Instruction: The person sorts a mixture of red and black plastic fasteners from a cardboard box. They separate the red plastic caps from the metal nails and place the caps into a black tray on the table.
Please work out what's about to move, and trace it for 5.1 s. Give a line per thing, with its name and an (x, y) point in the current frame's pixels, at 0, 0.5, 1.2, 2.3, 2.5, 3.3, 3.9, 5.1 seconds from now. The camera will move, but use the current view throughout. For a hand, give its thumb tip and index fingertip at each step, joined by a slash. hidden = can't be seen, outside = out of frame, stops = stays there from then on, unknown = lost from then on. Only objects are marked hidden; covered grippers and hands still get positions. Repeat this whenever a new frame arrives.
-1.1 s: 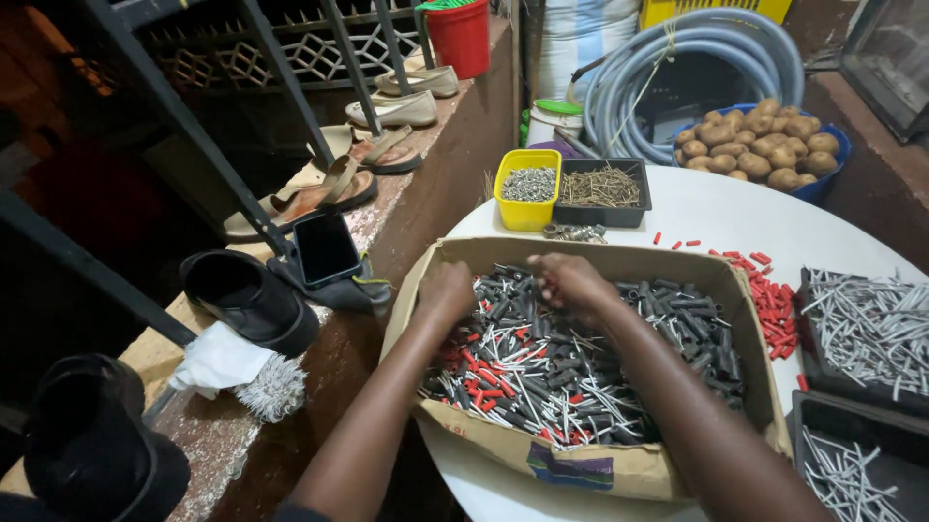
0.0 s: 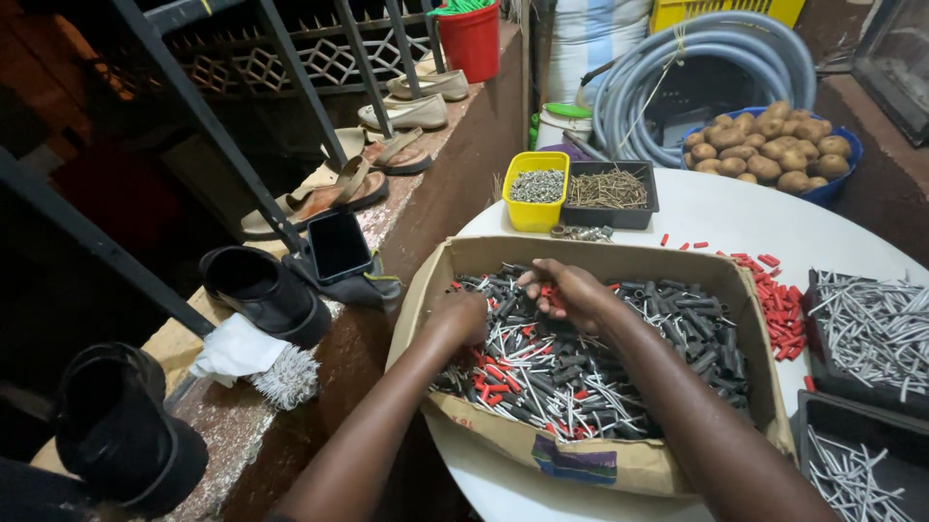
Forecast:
handful of red plastic caps: (552, 299) (553, 288) (570, 277) (506, 289) (511, 292) (502, 289) (513, 291) (772, 203)
left hand: (481, 329)/(474, 317) (487, 300)/(475, 300) (487, 299)/(484, 301) (502, 260)/(513, 261) (503, 268)/(520, 273) (494, 262)/(503, 273) (507, 264)/(515, 273) (539, 272)/(544, 249)
right hand: (535, 263)/(521, 280) (540, 255)/(538, 277) (575, 239)/(560, 258) (567, 295)/(568, 288) (565, 314)/(572, 300) (570, 347)/(592, 320) (574, 345)/(567, 330) (771, 168)/(768, 189)

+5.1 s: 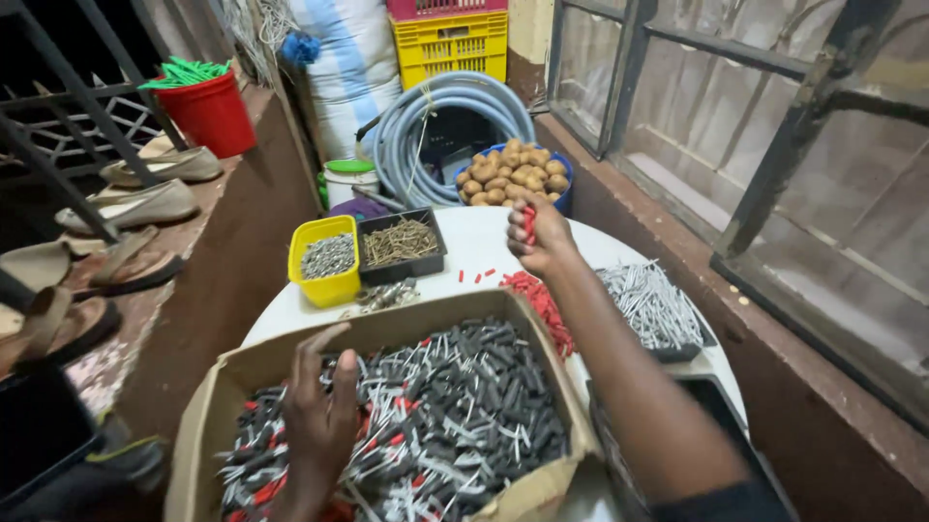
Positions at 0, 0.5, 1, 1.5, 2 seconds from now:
left hand: (344, 359)/(344, 329) (363, 353)/(358, 330) (366, 348)/(362, 329) (433, 283)/(443, 275) (580, 274)/(551, 285)
right hand: (518, 195)/(521, 213) (544, 284)/(546, 280) (535, 266)/(535, 269) (626, 234)/(623, 237) (696, 306)/(685, 307)

